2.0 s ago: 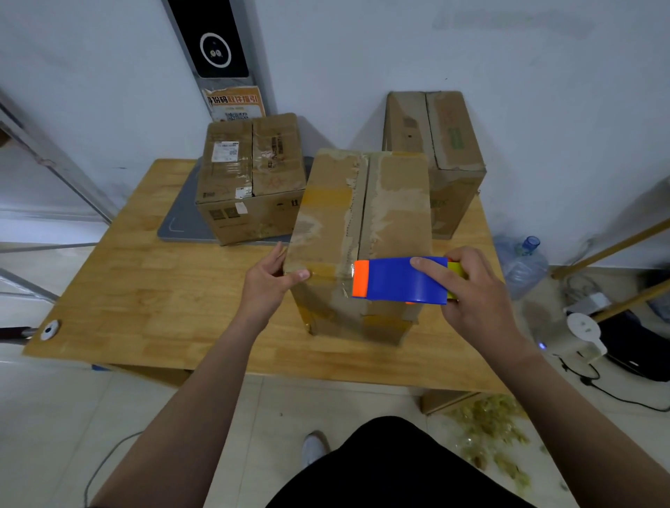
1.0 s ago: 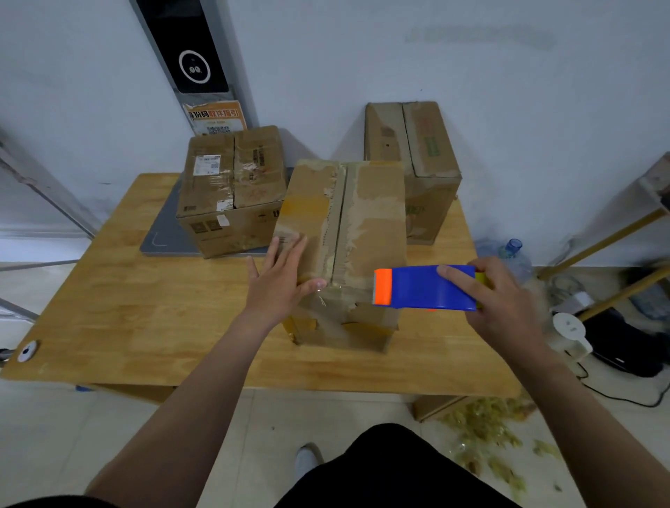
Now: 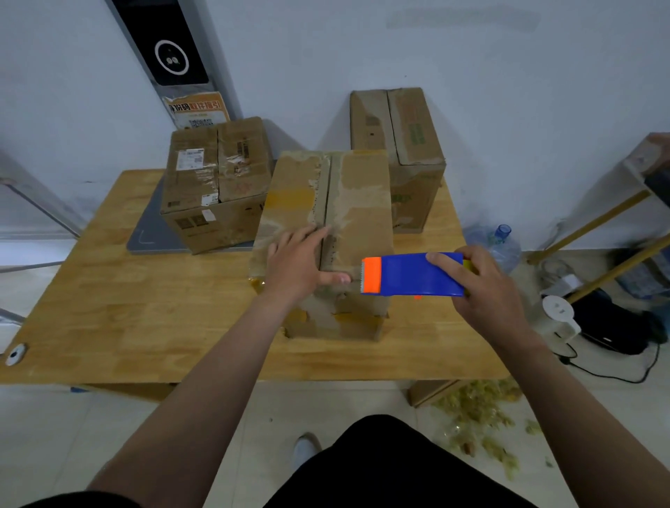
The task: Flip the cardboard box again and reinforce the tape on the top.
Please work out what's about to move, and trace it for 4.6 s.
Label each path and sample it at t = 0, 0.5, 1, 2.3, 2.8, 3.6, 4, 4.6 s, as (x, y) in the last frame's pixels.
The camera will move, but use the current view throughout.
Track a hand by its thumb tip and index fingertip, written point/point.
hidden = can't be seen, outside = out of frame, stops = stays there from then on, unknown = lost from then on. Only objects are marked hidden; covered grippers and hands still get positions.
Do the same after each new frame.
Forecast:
blue and orange tape dispenser: (415, 275) (413, 274) (416, 274) (454, 276) (485, 277) (479, 302) (451, 323) (442, 318)
left hand: (353, 278)/(329, 224) (293, 288)/(292, 240) (360, 276)/(344, 228) (393, 273)/(367, 232) (394, 275)/(368, 234) (394, 276)/(367, 236) (394, 276)/(369, 235) (393, 276)/(360, 221)
right hand: (446, 283)/(434, 249) (444, 283)/(433, 248) (448, 283)/(433, 249) (482, 281)/(469, 249) (510, 290)/(502, 252) (497, 307)/(484, 278) (470, 329)/(469, 308) (450, 311)/(455, 295)

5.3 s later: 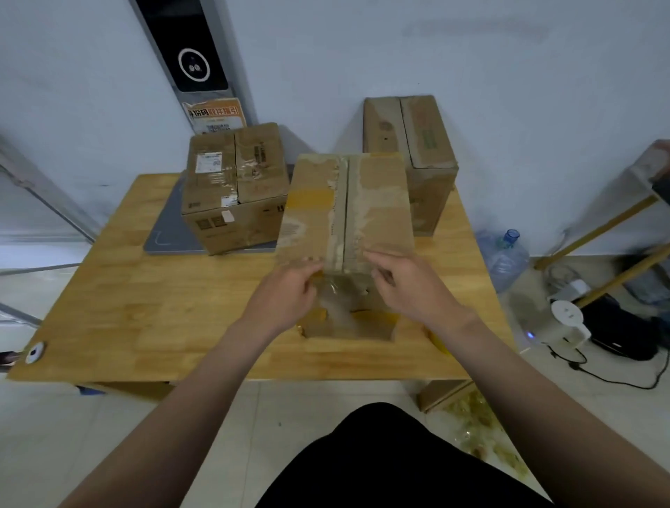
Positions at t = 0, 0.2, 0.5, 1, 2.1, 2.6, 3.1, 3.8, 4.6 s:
left hand: (310, 281)/(323, 256) (327, 290)/(326, 255) (331, 296)/(318, 258) (324, 270)/(286, 241) (344, 265)/(334, 229) (307, 292)/(320, 244) (277, 291)/(302, 243) (311, 282)/(309, 238) (308, 274)/(311, 240)
right hand: (376, 271)/(364, 251) (341, 283)/(334, 262) (344, 287)/(345, 261) (366, 272)/(399, 253) (356, 240)/(351, 234) (340, 271)/(342, 239) (338, 276)/(342, 240) (315, 277)/(325, 239) (372, 278)/(374, 241)

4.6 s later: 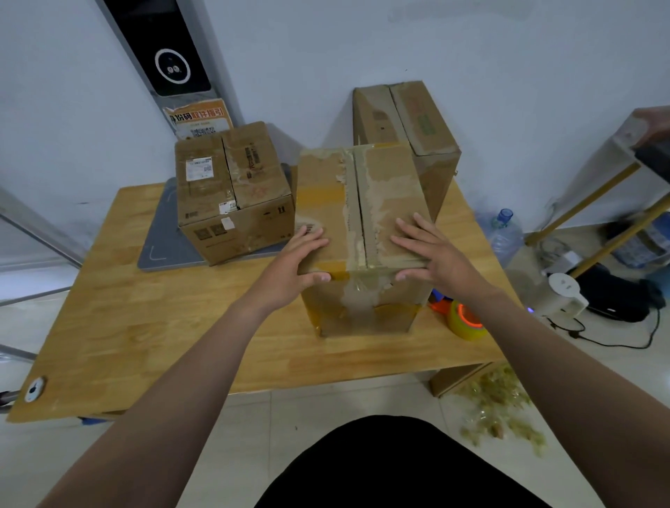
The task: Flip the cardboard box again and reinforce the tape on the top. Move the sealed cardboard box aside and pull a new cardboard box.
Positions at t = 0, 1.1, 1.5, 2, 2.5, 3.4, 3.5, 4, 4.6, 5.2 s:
tall cardboard box with yellow tape patches: (362, 235) (353, 235) (353, 239) (350, 196) (220, 113) (89, 161) (109, 182) (160, 188) (135, 183) (135, 183)
low cardboard box with white shipping label: (233, 192) (233, 192) (233, 192) (233, 192) (233, 192) (233, 192) (233, 192) (233, 192) (233, 192) (237, 175)
left hand: (330, 276)/(328, 240) (300, 242)/(288, 233) (322, 249)/(301, 247) (278, 214)/(242, 203) outside/(2, 108) outside outside (53, 171)/(49, 172) (187, 172)/(191, 163) (220, 201)/(220, 200)
right hand: (398, 273)/(393, 234) (416, 257)/(433, 221) (407, 259)/(419, 226) (389, 227)/(423, 190) (156, 125)/(206, 62) (9, 134)/(40, 108) (36, 153)/(69, 131) (109, 170)/(133, 146) (219, 172)/(220, 155) (265, 196)/(275, 181)

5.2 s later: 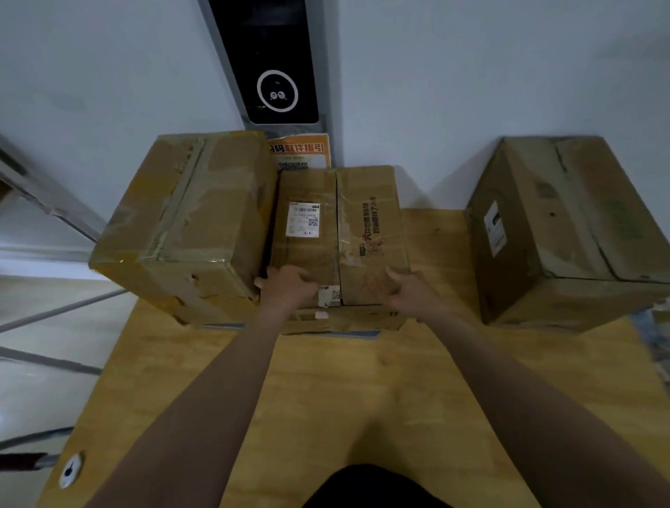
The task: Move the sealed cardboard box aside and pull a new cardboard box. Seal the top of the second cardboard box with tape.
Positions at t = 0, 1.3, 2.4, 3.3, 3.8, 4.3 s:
blue and orange tape dispenser: (630, 504) (630, 504) (630, 504) (630, 504) (630, 504) (640, 495)
low cardboard box with white shipping label: (339, 247) (412, 396) (418, 477) (446, 417) (437, 405) (429, 401)
left hand: (317, 287)/(314, 280) (389, 368)/(377, 334) (343, 465)/(304, 419) (395, 467)/(343, 436) (572, 429)/(550, 389) (604, 427)/(594, 402)
right hand: (378, 294)/(389, 265) (425, 473)/(445, 411) outside/(435, 478) outside/(516, 463) (654, 497)/(650, 462) outside/(666, 480)

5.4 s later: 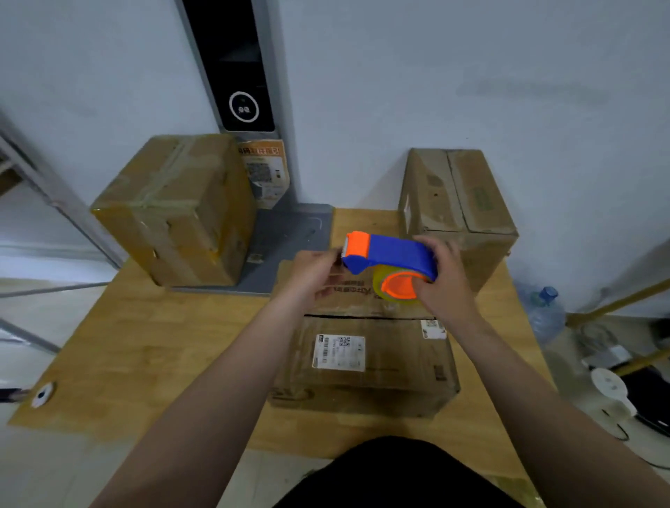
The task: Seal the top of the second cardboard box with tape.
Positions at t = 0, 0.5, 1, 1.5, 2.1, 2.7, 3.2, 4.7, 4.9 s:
blue and orange tape dispenser: (392, 264) (357, 278) (359, 293) (350, 303) (350, 298) (351, 301) (358, 303) (416, 306) (414, 307)
left hand: (342, 247)/(345, 261) (280, 274)/(288, 289) (246, 297)/(248, 317) (249, 308)/(254, 322) (269, 311)/(263, 311) (273, 300)/(270, 321) (272, 309)/(273, 330) (322, 333)/(298, 311) (344, 334)/(323, 312)
right hand: (417, 279)/(416, 241) (393, 289)/(373, 255) (392, 303)/(373, 271) (374, 317)/(366, 284) (376, 312)/(366, 279) (372, 318)/(367, 283) (388, 316)/(372, 279) (438, 311)/(426, 280) (437, 310)/(425, 282)

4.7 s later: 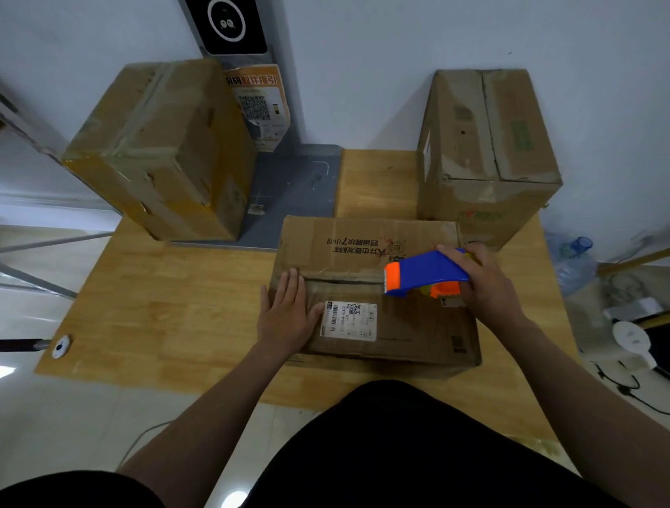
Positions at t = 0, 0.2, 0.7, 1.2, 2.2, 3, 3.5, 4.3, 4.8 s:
blue and orange tape dispenser: (427, 272) (424, 274) (427, 275) (427, 276) (409, 275) (361, 277) (362, 278) (425, 279) (424, 279)
low cardboard box with white shipping label: (372, 293) (370, 295) (369, 293) (368, 294) (354, 295) (306, 297) stops
left hand: (321, 300)/(297, 274) (345, 301)/(324, 274) (365, 301)/(337, 275) (395, 304)/(378, 273) (259, 296)/(253, 294) (267, 288)/(238, 275) (273, 278)/(231, 276) (274, 280)/(232, 274) (355, 301)/(319, 277)
right hand: (453, 276)/(441, 242) (451, 277)/(440, 244) (453, 280)/(442, 245) (453, 285)/(438, 246) (425, 282)/(440, 259) (385, 288)/(392, 258) (390, 285)/(396, 259) (459, 287)/(460, 266) (459, 289)/(459, 268)

